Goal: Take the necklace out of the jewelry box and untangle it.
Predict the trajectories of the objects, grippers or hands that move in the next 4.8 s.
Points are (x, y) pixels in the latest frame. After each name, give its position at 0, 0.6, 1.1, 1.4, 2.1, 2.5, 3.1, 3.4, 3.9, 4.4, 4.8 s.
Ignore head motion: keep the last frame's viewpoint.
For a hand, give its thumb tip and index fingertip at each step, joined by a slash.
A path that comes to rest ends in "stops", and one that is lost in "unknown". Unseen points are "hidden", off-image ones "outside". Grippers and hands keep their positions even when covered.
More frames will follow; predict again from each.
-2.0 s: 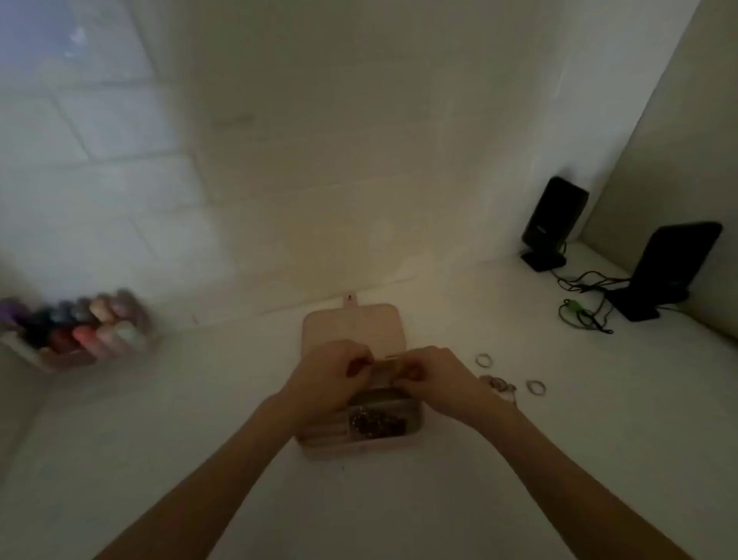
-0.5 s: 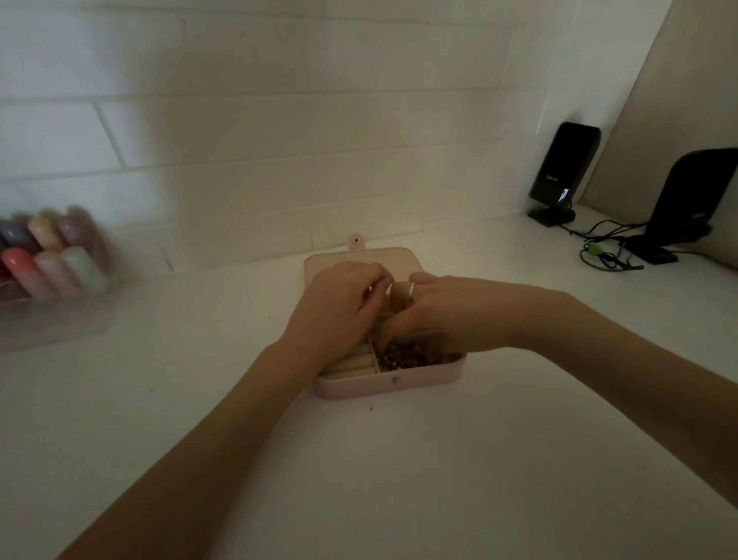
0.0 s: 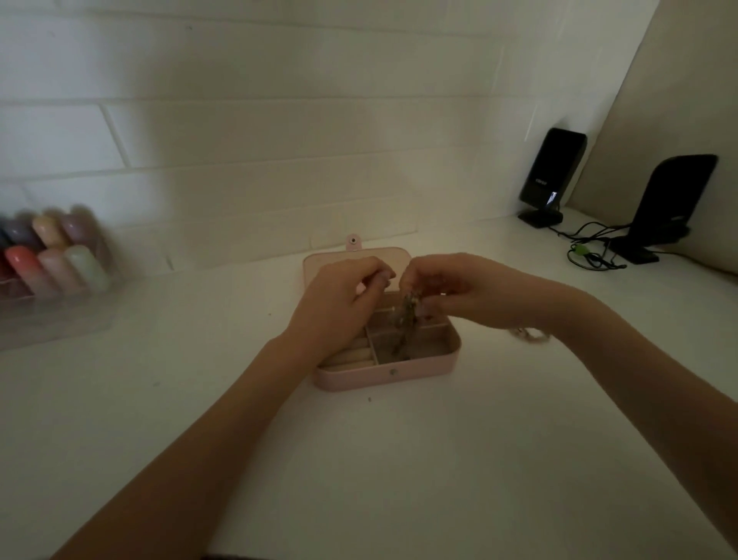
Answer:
tangled bunch of chain necklaces: (406, 321) (548, 329) (562, 453) (558, 458) (612, 448) (625, 463) (598, 429) (610, 444) (647, 445) (673, 450) (679, 455)
left hand: (385, 269)/(393, 280) (475, 317)/(501, 328) (520, 409)/(527, 410) (527, 437)/(528, 390) (555, 445)/(547, 404) (576, 464)/(551, 377) (614, 488)/(590, 423) (613, 484)/(604, 484) (576, 447)/(559, 371) (607, 470)/(580, 382) (610, 472)/(573, 427)
right hand: (415, 308)/(409, 302) (552, 313)/(538, 302) (567, 423)/(535, 399) (566, 455)/(521, 416) (581, 438)/(531, 392) (602, 410)/(562, 398) (606, 408)/(569, 385) (594, 408)/(566, 368) (627, 406)/(596, 368) (644, 391)/(628, 410) (603, 404)/(572, 367)

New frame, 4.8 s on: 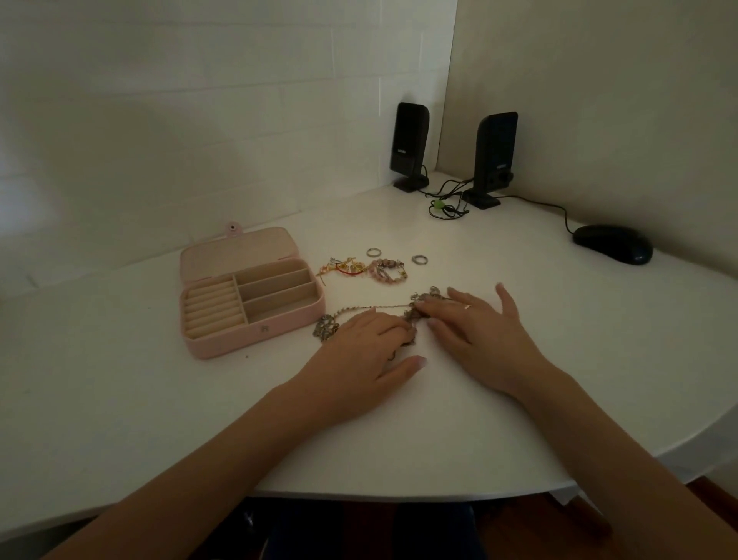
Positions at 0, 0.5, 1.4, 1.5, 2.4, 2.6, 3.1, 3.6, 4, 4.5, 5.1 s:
tangled bunch of chain necklaces: (406, 315) (412, 333) (385, 329) (385, 329) (385, 329) (385, 329) (385, 329) (331, 348) (337, 342) (350, 339) (342, 340)
left hand: (423, 357)/(414, 338) (425, 361)/(421, 314) (402, 309)/(380, 265) (396, 310)/(373, 269) (301, 276)/(286, 250) (326, 282)/(333, 266) (334, 296)/(343, 294) (331, 296)/(344, 300) (353, 293)/(361, 285) (322, 292)/(338, 298) (276, 274)/(263, 267)
right hand: (431, 315)/(413, 294) (426, 319)/(408, 294) (384, 285)/(378, 253) (369, 282)/(360, 258) (411, 251)/(405, 234) (417, 272)/(415, 276) (344, 308)/(349, 301) (353, 324)/(346, 320) (353, 286)/(355, 279) (387, 236)/(390, 234) (392, 245)/(388, 239)

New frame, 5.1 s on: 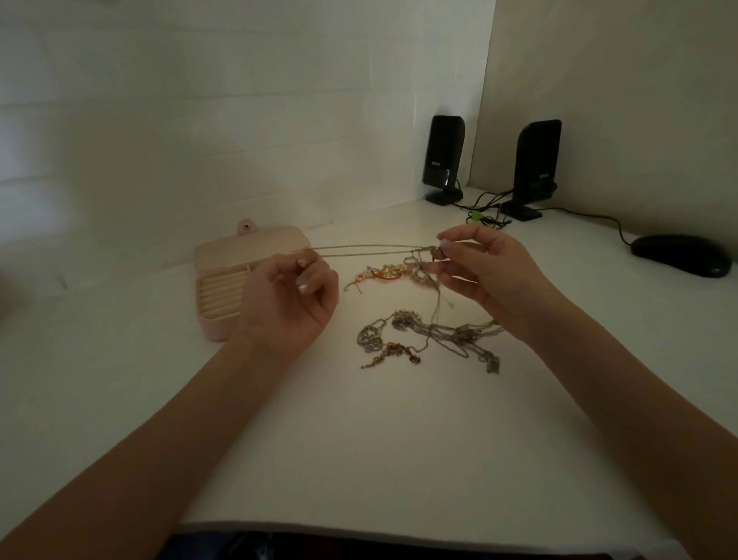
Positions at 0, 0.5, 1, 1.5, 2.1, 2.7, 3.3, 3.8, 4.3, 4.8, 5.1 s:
tangled bunch of chain necklaces: (427, 323) (413, 330) (408, 332) (422, 333) (423, 333) (422, 335) (422, 333) (419, 336) (416, 337) (419, 338) (419, 399)
left hand: (319, 270)/(302, 265) (384, 276)/(386, 282) (369, 260)/(376, 272) (386, 288)/(387, 309) (371, 295)/(364, 305) (346, 254)/(359, 272) (380, 292)/(380, 297) (338, 268)/(361, 281) (339, 264)/(338, 277) (377, 262)/(386, 275) (395, 292)/(398, 311)
right hand: (442, 245)/(437, 238) (410, 253)/(410, 240) (418, 248)/(411, 240) (444, 229)/(429, 226) (445, 233)/(431, 230) (440, 264)/(416, 288) (487, 209)/(462, 224) (466, 241)/(443, 244) (472, 260)/(479, 269) (472, 266)/(455, 285) (450, 392)/(453, 416)

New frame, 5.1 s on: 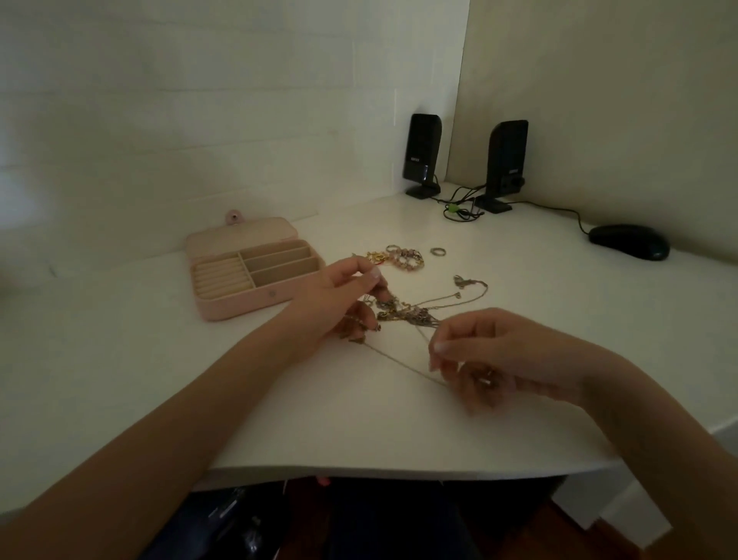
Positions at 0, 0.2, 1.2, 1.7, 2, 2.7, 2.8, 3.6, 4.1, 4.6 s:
tangled bunch of chain necklaces: (406, 316) (407, 319) (394, 311) (398, 315) (395, 316) (390, 319) (394, 320) (410, 320) (401, 318) (392, 319)
left hand: (380, 271)/(383, 287) (380, 271)/(382, 286) (390, 276)/(389, 292) (406, 300)/(401, 301) (392, 302)/(390, 306) (395, 288)/(389, 299) (396, 288)/(390, 301) (407, 299)/(402, 313) (371, 256)/(378, 277) (350, 239)/(358, 266)
right hand: (429, 353)/(432, 373) (420, 385)/(413, 390) (408, 297)/(404, 307) (413, 288)/(407, 301) (404, 296)/(400, 314) (394, 305)/(389, 298) (398, 302)/(393, 299) (427, 281)/(429, 266) (419, 281)/(401, 269) (405, 297)/(397, 299)

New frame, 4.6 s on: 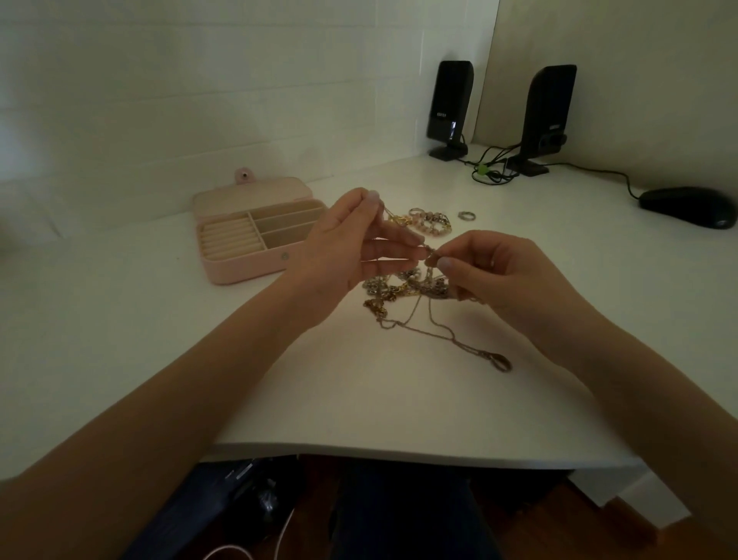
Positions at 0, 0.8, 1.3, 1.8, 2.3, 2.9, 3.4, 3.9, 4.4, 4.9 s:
left hand: (373, 193)/(383, 223) (428, 282)/(392, 249) (425, 270)/(389, 243) (424, 261)/(389, 245) (426, 270)/(389, 251) (406, 247)/(375, 230) (407, 247)/(390, 237) (433, 265)/(427, 244) (434, 263)/(429, 264) (409, 258)/(407, 254)
right hand: (436, 261)/(427, 263) (458, 219)/(459, 272) (432, 258)/(429, 260) (436, 255)/(441, 248) (429, 267)/(431, 266) (439, 264)/(435, 273) (460, 233)/(444, 242) (459, 233)/(454, 236) (436, 261)/(457, 234) (431, 275)/(422, 253)

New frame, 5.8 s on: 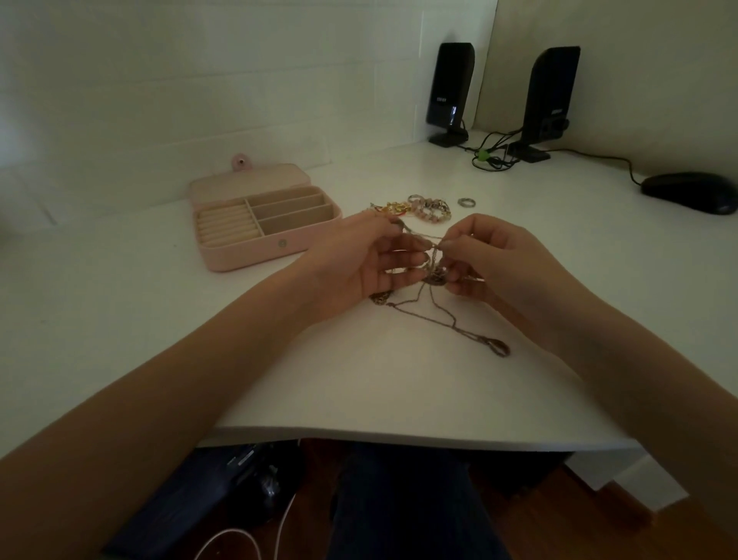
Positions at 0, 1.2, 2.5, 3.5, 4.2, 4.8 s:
left hand: (403, 231)/(411, 227) (419, 230)/(425, 248) (426, 239)/(424, 252) (421, 232)/(421, 248) (424, 232)/(420, 248) (407, 212)/(406, 231)
right hand: (438, 247)/(436, 249) (449, 224)/(449, 229) (430, 249)/(431, 253) (429, 244)/(427, 246) (436, 244)/(429, 251) (430, 232)/(423, 246)

